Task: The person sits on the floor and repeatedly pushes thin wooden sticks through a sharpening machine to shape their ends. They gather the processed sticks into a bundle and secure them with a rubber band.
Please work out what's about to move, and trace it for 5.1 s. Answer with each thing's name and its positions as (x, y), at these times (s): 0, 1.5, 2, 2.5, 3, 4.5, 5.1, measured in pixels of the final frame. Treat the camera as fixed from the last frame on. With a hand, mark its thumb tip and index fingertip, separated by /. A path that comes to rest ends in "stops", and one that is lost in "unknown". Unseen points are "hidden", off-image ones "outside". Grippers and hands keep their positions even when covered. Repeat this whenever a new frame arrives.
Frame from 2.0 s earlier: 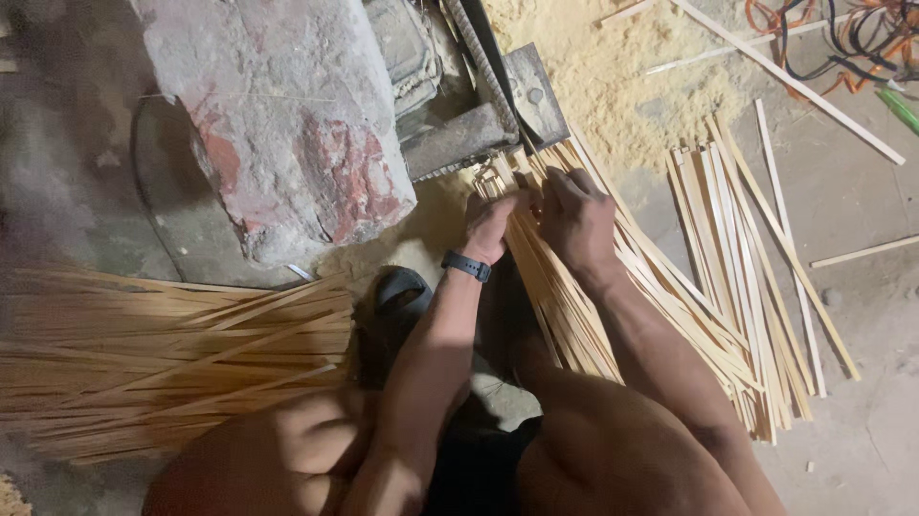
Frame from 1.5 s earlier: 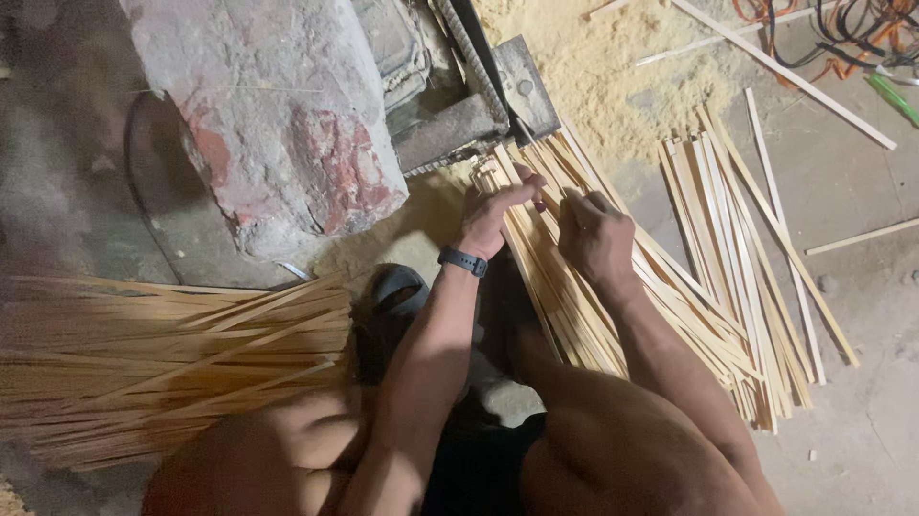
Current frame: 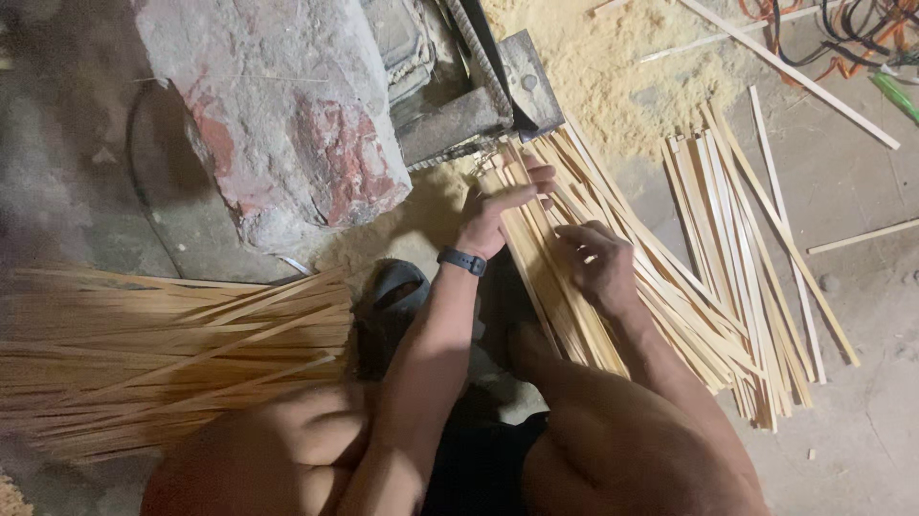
left hand: (528, 194)/(548, 181) (529, 187)/(534, 179) (513, 181)/(523, 176) (523, 181)/(536, 171) (522, 184)/(537, 174) (514, 178)/(520, 174) (516, 178)/(521, 174)
right hand: (556, 242)/(555, 228) (578, 207)/(571, 199) (546, 173)/(544, 174) (572, 224)/(573, 193) (566, 239)/(566, 231) (616, 232)/(632, 231) (632, 249)/(632, 252)

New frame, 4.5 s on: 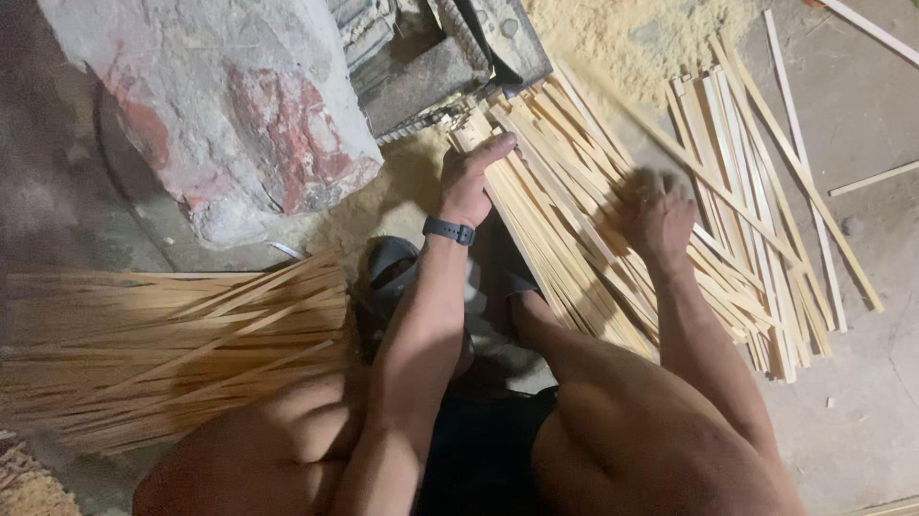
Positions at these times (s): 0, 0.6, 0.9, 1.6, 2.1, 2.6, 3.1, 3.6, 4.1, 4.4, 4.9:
right hand: (622, 189)/(639, 188) (640, 206)/(640, 209) (572, 194)/(573, 171) (563, 155)/(571, 152) (536, 119)/(537, 133) (557, 154)/(553, 147) (544, 130)/(544, 126) (550, 142)/(548, 140) (571, 175)/(576, 157) (537, 137)/(538, 137) (555, 178)/(553, 163)

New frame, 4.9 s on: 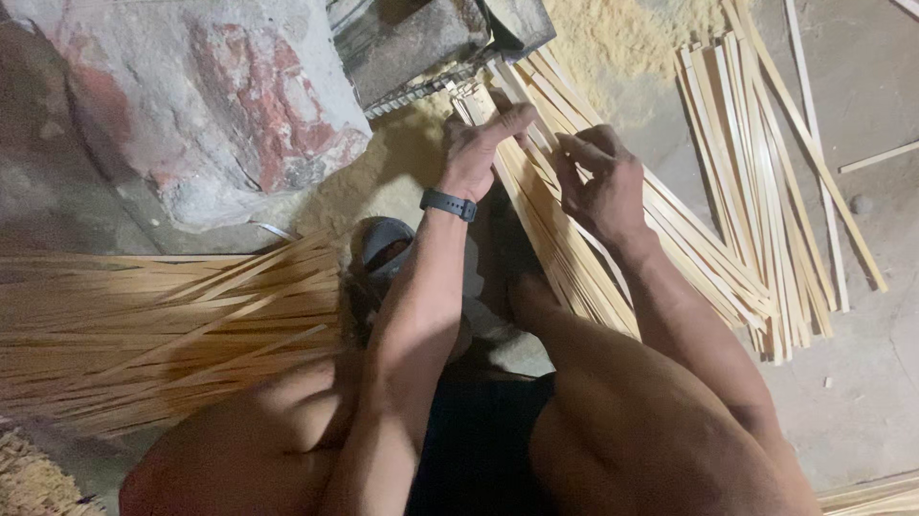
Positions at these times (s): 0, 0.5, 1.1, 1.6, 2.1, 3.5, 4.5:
left hand: (523, 118)/(524, 113) (510, 113)/(517, 108) (509, 133)/(518, 126) (520, 130)/(524, 115) (511, 121)/(524, 113) stops
right hand: (557, 153)/(555, 137) (528, 90)/(524, 79) (530, 99)/(531, 98) (550, 158)/(548, 150) (563, 134)/(559, 127) (566, 159)/(567, 133) (543, 105)/(538, 102)

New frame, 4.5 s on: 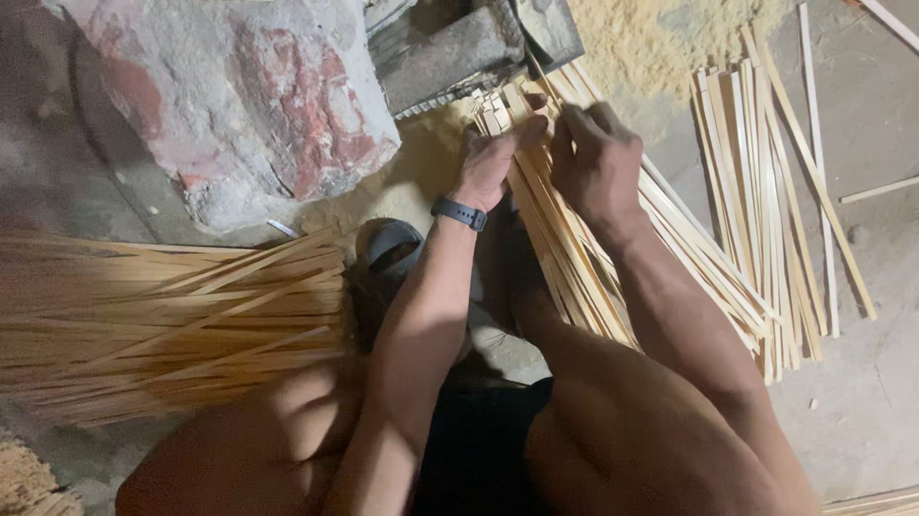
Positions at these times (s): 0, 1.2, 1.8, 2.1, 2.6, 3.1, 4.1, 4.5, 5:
left hand: (531, 131)/(528, 117) (542, 118)/(537, 105) (549, 134)/(551, 127) (543, 129)/(543, 111) (539, 128)/(551, 119) (536, 125)/(539, 113) (534, 132)/(537, 122) (522, 117)/(540, 103) (540, 132)/(539, 103)
right hand: (563, 122)/(559, 118) (586, 159)/(583, 149) (595, 167)/(592, 145) (575, 120)/(573, 132) (587, 164)/(593, 145) (554, 107)/(553, 110) (576, 184)/(580, 181) (548, 101)/(549, 109) (581, 138)/(585, 154)

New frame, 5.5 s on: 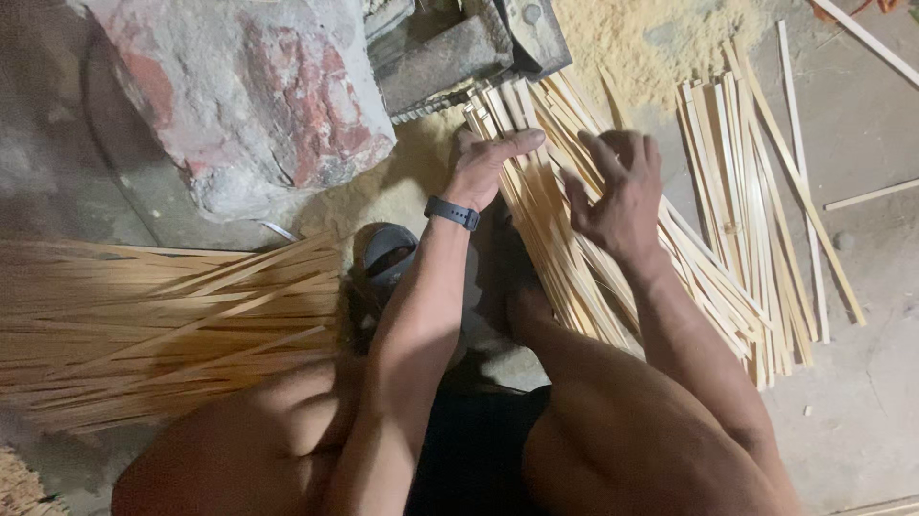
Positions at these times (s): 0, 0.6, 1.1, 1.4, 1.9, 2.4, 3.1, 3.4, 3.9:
left hand: (535, 144)/(535, 137) (535, 141)/(536, 128) (510, 129)/(462, 132) (528, 128)/(529, 117) (521, 136)/(470, 132) (514, 133)/(522, 124) (526, 126)/(532, 119) (517, 129)/(523, 124) (535, 130)/(530, 116)
right hand: (567, 170)/(575, 155) (563, 172)/(562, 158) (538, 116)/(538, 118) (578, 161)/(577, 151) (564, 136)/(564, 130) (533, 111)/(534, 110) (573, 142)/(569, 137) (537, 115)/(534, 106) (559, 142)/(562, 153)

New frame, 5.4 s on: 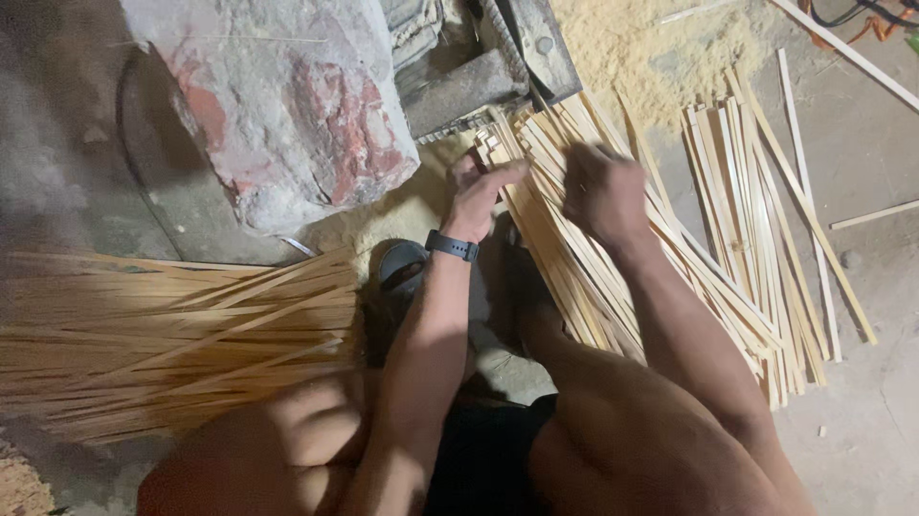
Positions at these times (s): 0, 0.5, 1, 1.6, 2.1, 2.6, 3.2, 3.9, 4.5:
left hand: (523, 170)/(513, 156) (526, 195)/(533, 185) (531, 169)/(537, 157) (537, 162)/(532, 154) (519, 167)/(502, 157) (531, 163)/(540, 147) (536, 163)/(528, 140) (537, 155)/(535, 142) (539, 149)/(510, 133)
right hand: (574, 156)/(567, 154) (568, 227)/(563, 227) (575, 177)/(576, 179) (581, 202)/(583, 191) (552, 147)/(552, 147) (551, 148)/(556, 157) (570, 168)/(572, 175) (567, 173)/(570, 181) (581, 195)/(579, 178)

